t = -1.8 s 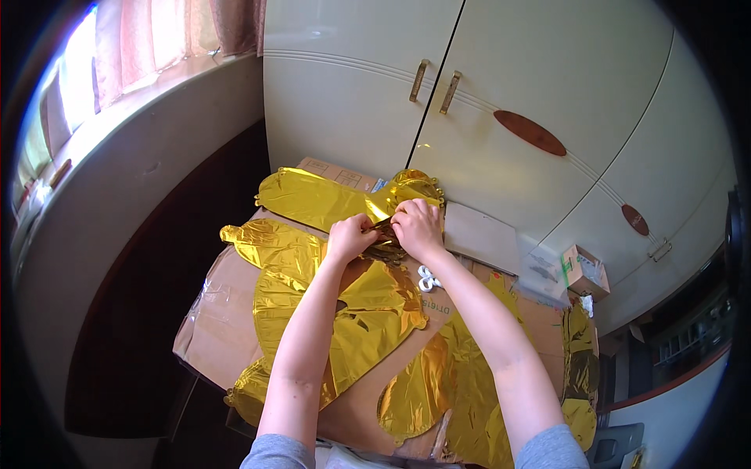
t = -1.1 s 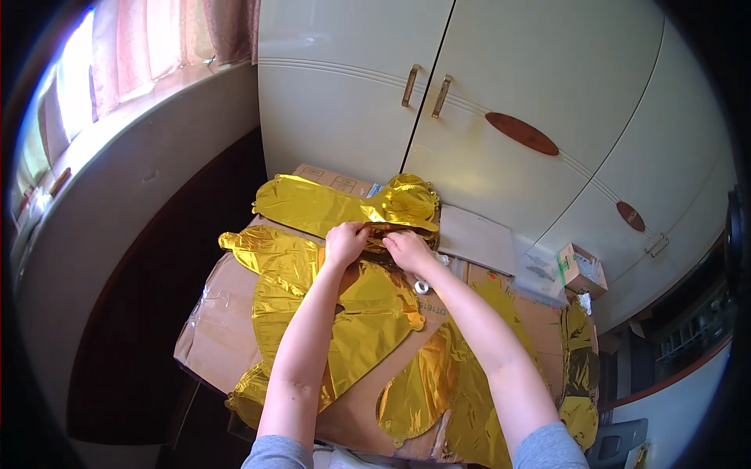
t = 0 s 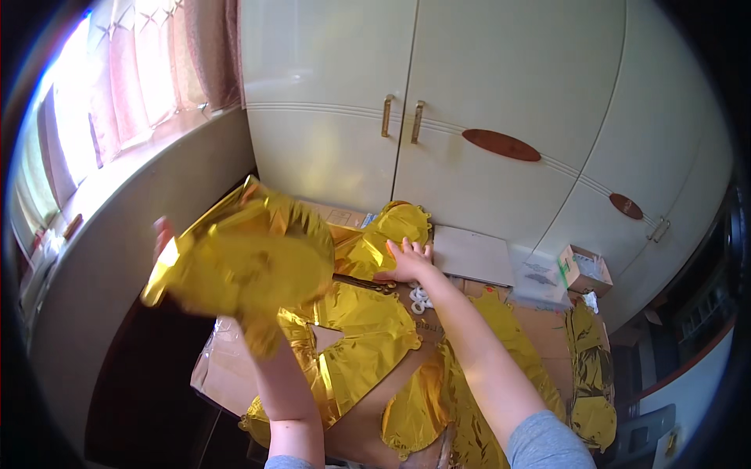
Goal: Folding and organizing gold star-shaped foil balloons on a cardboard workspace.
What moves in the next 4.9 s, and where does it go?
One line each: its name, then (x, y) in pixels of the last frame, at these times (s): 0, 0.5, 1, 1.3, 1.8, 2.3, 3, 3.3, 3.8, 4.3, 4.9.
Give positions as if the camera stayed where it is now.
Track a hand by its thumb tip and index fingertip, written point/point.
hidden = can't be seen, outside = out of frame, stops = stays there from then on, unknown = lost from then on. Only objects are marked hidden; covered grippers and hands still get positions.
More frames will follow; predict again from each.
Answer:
gold foil balloon: (246, 258) (236, 338) (221, 349) (215, 346) (236, 361) (462, 375) (514, 409) (499, 418) (497, 418) (494, 414) (491, 414)
left hand: (168, 261)/(170, 230) (127, 421)/(96, 393) (112, 396)/(94, 370) (110, 378)/(93, 348) (134, 319)/(120, 278) (479, 257)/(484, 246) (492, 400)/(509, 394) (451, 425)/(461, 418) (480, 409)/(496, 381) stops
right hand: (374, 281)/(391, 240) (373, 278)/(379, 247) (340, 267)/(313, 258) (327, 253)/(317, 251) (332, 235)/(327, 225) (514, 384)/(483, 371) (552, 423)/(547, 418) (536, 437)/(540, 427) (540, 430)/(543, 422) (543, 426)/(547, 417) (550, 423)/(550, 418)

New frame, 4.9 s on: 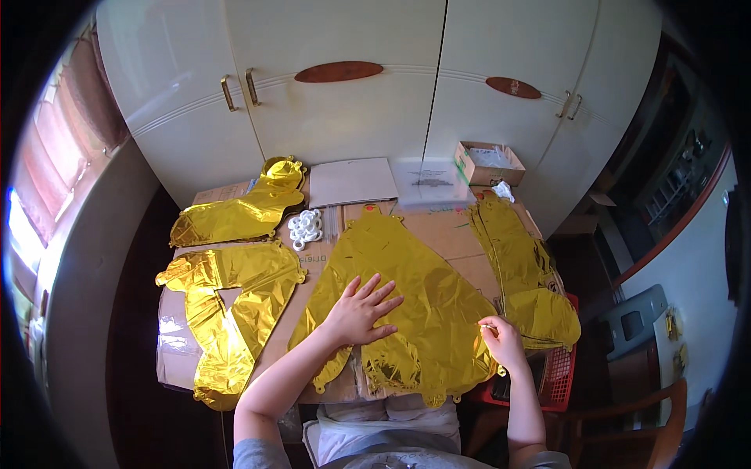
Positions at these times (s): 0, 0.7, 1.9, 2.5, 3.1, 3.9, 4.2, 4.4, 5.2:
gold foil balloon: (407, 331) (410, 331) (409, 331) (411, 332) (417, 332) (421, 337) (421, 339) (420, 339) (405, 349)
left hand: (395, 330)/(400, 296) (395, 330)/(401, 296) (395, 330)/(399, 297) (395, 329)/(397, 296) (406, 319)/(402, 287) (410, 334)/(422, 296) unknown
right hand: (485, 329)/(483, 323) (433, 278)/(442, 265) (434, 293)/(424, 282) (420, 305)/(413, 271) (420, 313)/(412, 265) (509, 360)/(521, 356) (487, 375)/(490, 375) (482, 375)/(487, 375) (395, 396)/(393, 388)

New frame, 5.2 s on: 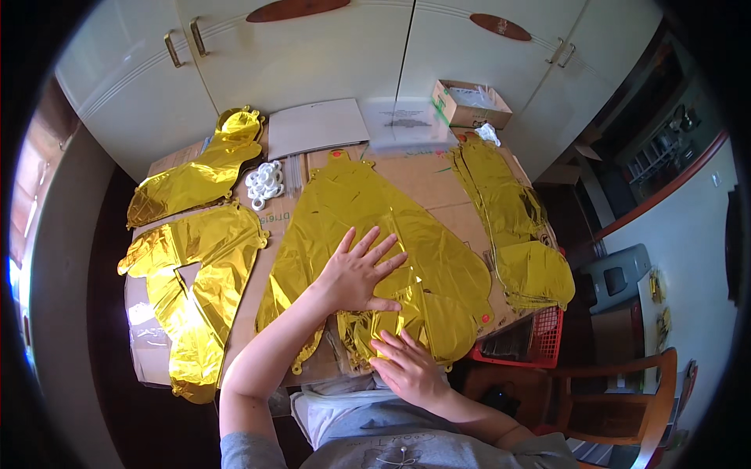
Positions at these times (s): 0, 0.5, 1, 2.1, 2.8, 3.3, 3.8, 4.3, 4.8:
right hand: (380, 368)/(377, 360) (375, 373)/(372, 363) (423, 326)/(421, 300) (428, 355)/(416, 289) (443, 371)/(434, 337) (450, 362)/(448, 355) (416, 373)/(419, 368) (422, 340)/(420, 326) (421, 340)/(412, 283)

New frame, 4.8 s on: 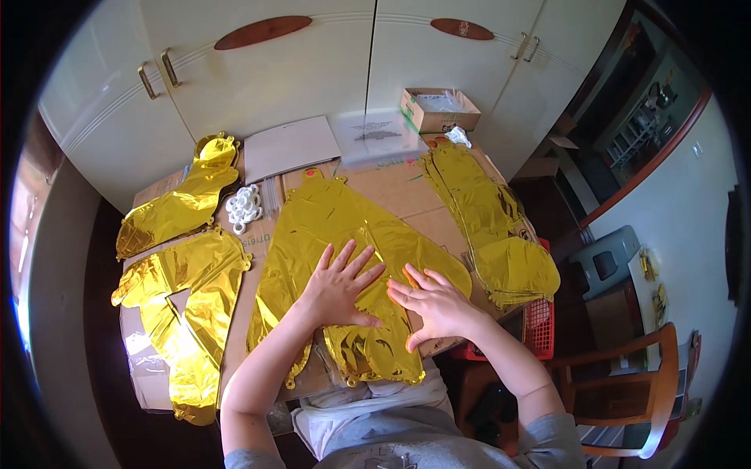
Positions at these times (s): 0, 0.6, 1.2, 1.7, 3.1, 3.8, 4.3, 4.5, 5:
gold foil balloon: (366, 331) (363, 332) (365, 330) (366, 330) (367, 337) (361, 347) (353, 353) (353, 351) (364, 346)
right hand: (409, 346)/(394, 291) (425, 357)/(412, 342) (425, 357)/(418, 349) (404, 329)/(397, 300) (441, 283)/(449, 254) (367, 327)/(365, 304) (351, 328)/(351, 310) (350, 327)/(352, 307) (368, 324)/(364, 311)

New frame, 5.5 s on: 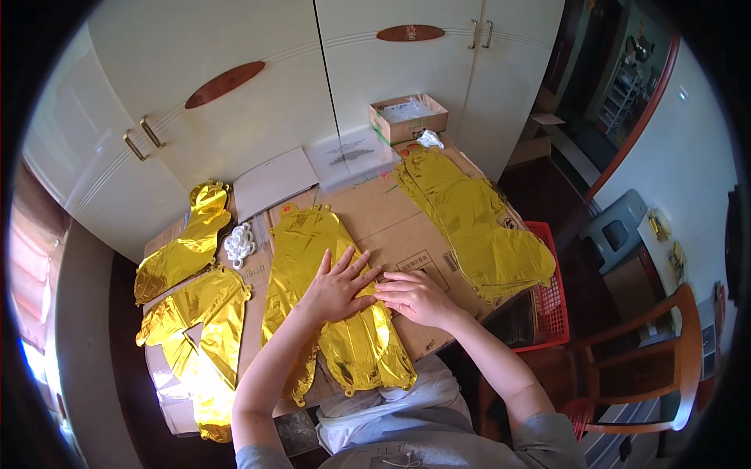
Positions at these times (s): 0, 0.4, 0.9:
left hand: (375, 300)/(377, 266) (376, 303)/(376, 261) (372, 292)/(359, 245)

